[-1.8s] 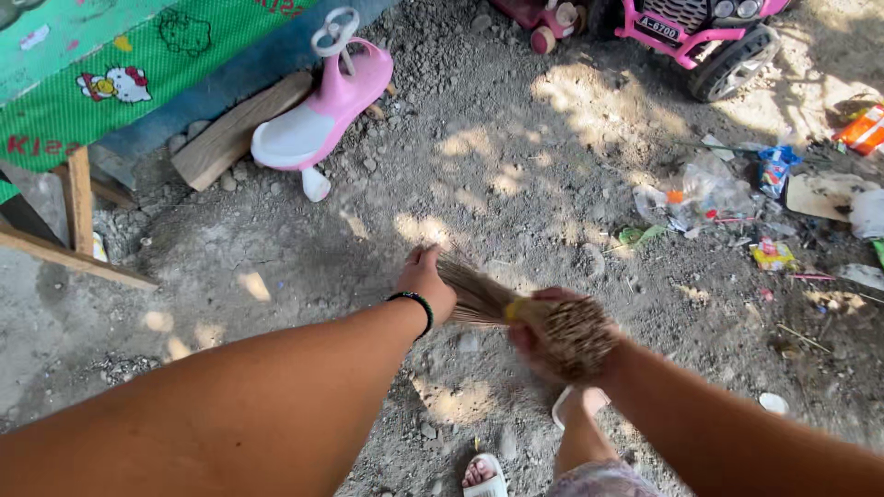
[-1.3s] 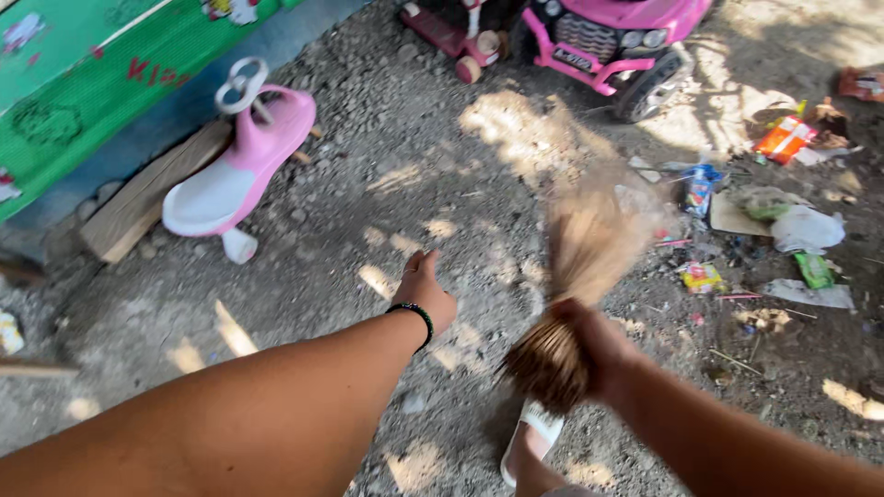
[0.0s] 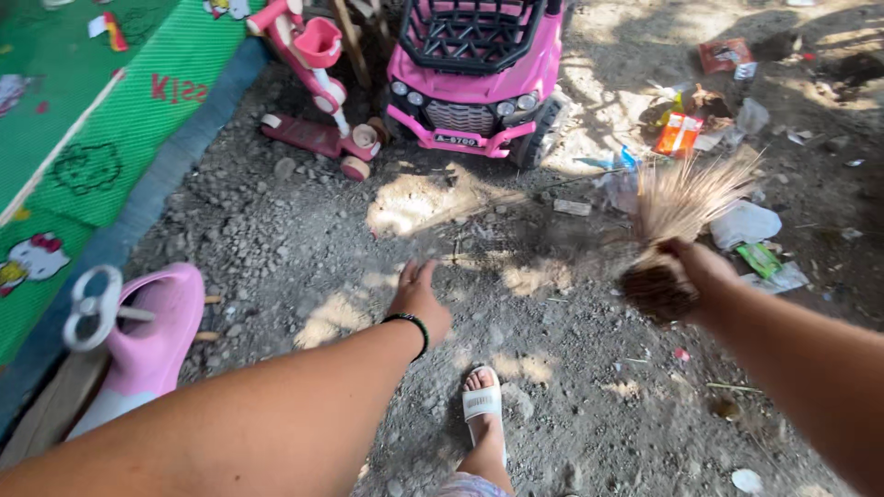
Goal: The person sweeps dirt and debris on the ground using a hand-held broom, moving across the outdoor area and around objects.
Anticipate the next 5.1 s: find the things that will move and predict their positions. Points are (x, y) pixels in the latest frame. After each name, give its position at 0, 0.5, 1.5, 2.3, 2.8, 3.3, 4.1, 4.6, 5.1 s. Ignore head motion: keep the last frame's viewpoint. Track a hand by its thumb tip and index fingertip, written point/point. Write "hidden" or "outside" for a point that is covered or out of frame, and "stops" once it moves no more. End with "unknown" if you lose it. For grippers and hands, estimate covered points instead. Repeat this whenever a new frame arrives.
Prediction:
stick broom with yellow band: (673, 235) (550, 253) (627, 170) (509, 246) (519, 230) (581, 224) (597, 283) (647, 256) (703, 175)
pink and black ride-on toy jeep: (477, 62) (477, 62) (477, 62) (378, 125) (348, 146) (372, 146) (388, 248) (363, 229) (363, 229)
left hand: (440, 308)/(432, 258) (420, 301)/(423, 250) (452, 220)/(445, 192) (420, 237)/(409, 194) (390, 237)/(391, 208) (375, 274)/(380, 247) (359, 398)/(359, 380) (466, 308)/(457, 314) (517, 275)/(526, 272)
right hand: (655, 243)/(642, 259) (562, 269)/(564, 263) (593, 193)/(586, 205) (497, 248)/(485, 262) (509, 226)/(491, 248) (566, 243)/(556, 261) (597, 274)/(579, 297) (636, 243)/(610, 265) (706, 168)/(694, 189)

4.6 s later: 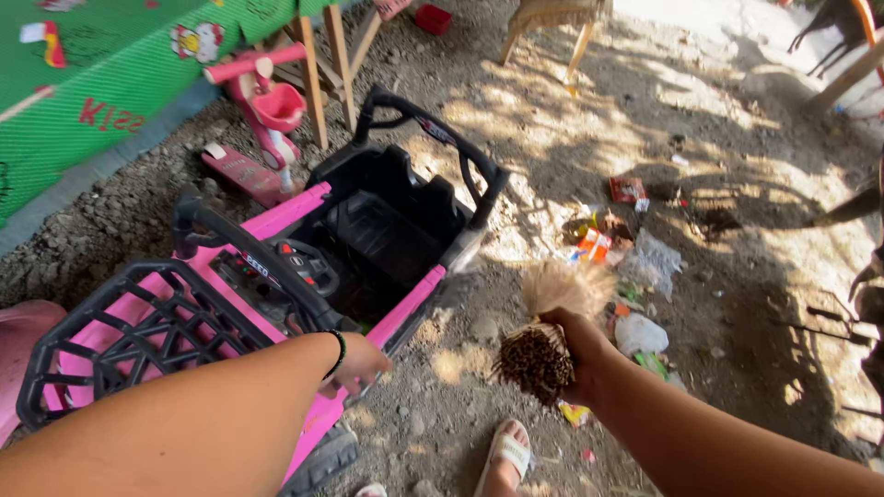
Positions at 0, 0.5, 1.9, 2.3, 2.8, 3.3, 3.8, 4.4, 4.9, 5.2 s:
stick broom with yellow band: (550, 324) (591, 261) (614, 243) (593, 293) (647, 218) (605, 241) (655, 299) (666, 198) (681, 183) (638, 173)
left hand: (388, 363)/(377, 369) (436, 333)/(445, 331) (523, 230)/(522, 237) (529, 219)/(527, 224) (530, 207)/(534, 217) (544, 224)/(550, 232) (571, 204)/(580, 209) (582, 177)/(587, 175) (550, 205)/(547, 199) (525, 204)/(519, 194)
right hand: (542, 313)/(521, 330) (593, 256)/(585, 272) (629, 268)/(607, 282) (610, 287)/(599, 283) (623, 249)/(603, 263) (606, 243)/(585, 252) (667, 288)/(649, 287) (655, 200)/(646, 205) (677, 190)/(664, 196) (641, 158)/(630, 156)

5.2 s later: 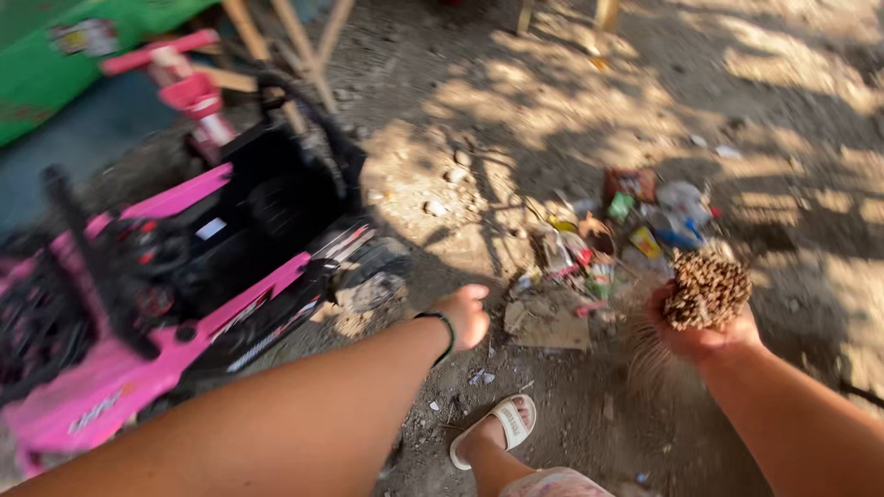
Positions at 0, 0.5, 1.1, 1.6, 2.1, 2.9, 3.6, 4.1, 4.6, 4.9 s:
stick broom with yellow band: (695, 301) (496, 290) (644, 204) (600, 239) (615, 230) (677, 230) (670, 194) (674, 254) (702, 197) (778, 148)
left hand: (475, 315)/(480, 292) (398, 299)/(392, 277) (461, 242)/(458, 233) (488, 235)/(486, 229) (497, 252)/(495, 234) (505, 242)/(514, 222) (522, 227)/(531, 212) (529, 211)/(541, 199) (570, 206)/(577, 196) (606, 200)/(610, 181)
right hand: (709, 276)/(687, 268) (491, 264)/(480, 283) (658, 214)/(652, 227) (639, 220)/(627, 231) (658, 235)/(645, 250) (704, 259)/(700, 240) (682, 173)/(665, 187) (680, 234)/(672, 247) (704, 188)/(700, 202) (800, 145)/(766, 152)

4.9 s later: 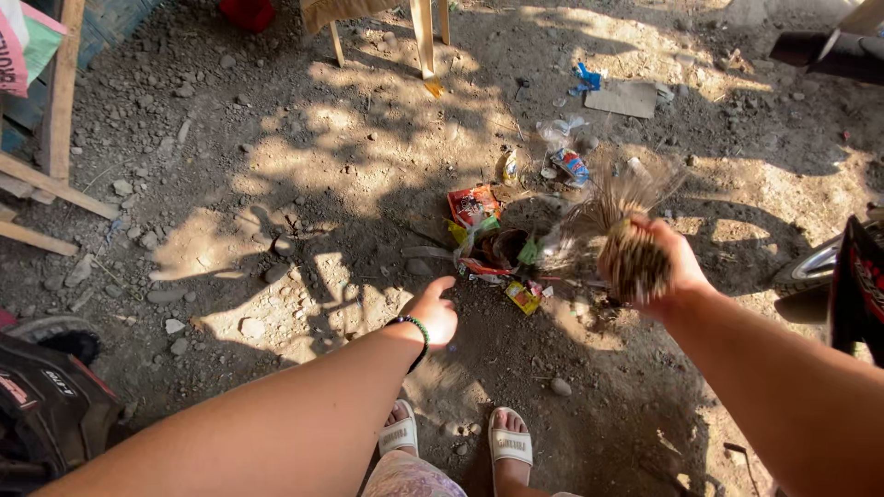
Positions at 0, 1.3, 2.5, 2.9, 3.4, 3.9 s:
stick broom with yellow band: (624, 232) (671, 247) (727, 241) (722, 267) (651, 262) (536, 278)
left hand: (449, 314)/(454, 279) (470, 292)/(470, 275) (479, 295)/(478, 258) (475, 291)/(476, 254) (468, 312)/(471, 278) (447, 326)/(447, 286)
right hand: (646, 230)/(613, 234) (674, 275)/(649, 292) (734, 286)/(718, 299) (745, 274)/(735, 283) (674, 240)/(634, 244) (576, 259)/(545, 279)

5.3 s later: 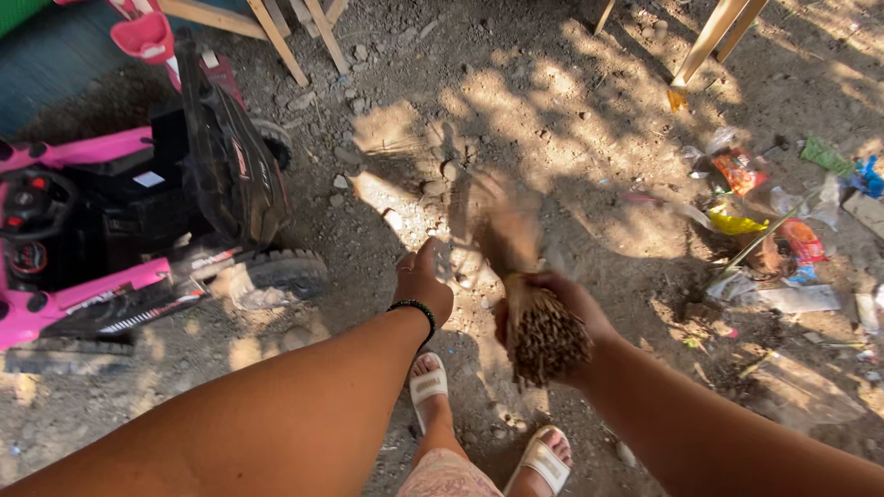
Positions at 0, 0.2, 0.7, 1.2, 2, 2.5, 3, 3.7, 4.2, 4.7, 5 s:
stick broom with yellow band: (522, 283) (471, 266) (496, 229) (552, 216) (567, 130) (450, 59) (656, 64) (659, 34) (739, 54) outside outside
left hand: (432, 295)/(428, 239) (386, 275)/(380, 220) (281, 228)/(287, 177) (266, 209)/(269, 154) (353, 130)/(362, 99) (392, 56)/(407, 19) (381, 22)/outside outside outside outside outside
right hand: (538, 275)/(515, 288) (550, 237)/(511, 237) (472, 236)/(460, 249) (583, 198)/(573, 183) (627, 104)/(604, 104) (455, 55)/(444, 78) (633, 65)/(614, 79) (677, 42)/(682, 55) (776, 61)/(739, 74) outside outside

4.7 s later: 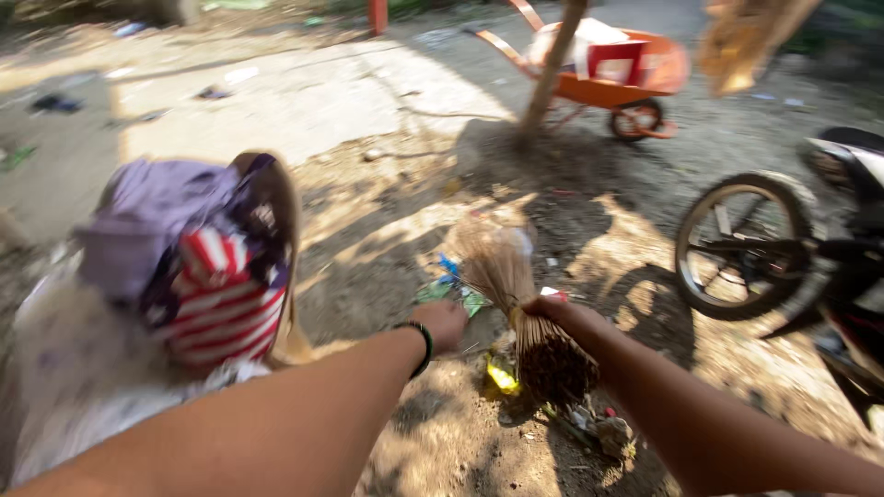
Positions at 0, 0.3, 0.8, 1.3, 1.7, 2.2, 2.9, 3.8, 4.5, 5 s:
stick broom with yellow band: (522, 311) (536, 239) (652, 252) (674, 235) (612, 225) (657, 411) (591, 383) (681, 469) (690, 424) (703, 436)
left hand: (463, 313)/(458, 320) (515, 194)/(513, 219) (648, 226)/(660, 254) (660, 222)/(676, 256) (612, 182)/(628, 210) (593, 282)/(571, 284) (501, 305)/(485, 306) (538, 331)/(547, 321) (606, 371)/(611, 358) (589, 369)/(592, 355)
right hand: (534, 309)/(534, 322) (563, 302)/(583, 274) (685, 272)/(662, 312) (731, 268)/(722, 300) (674, 411)/(713, 365) (636, 491)/(642, 492) (597, 385)/(575, 405) outside (671, 426)/(673, 434) (676, 428)/(654, 438)

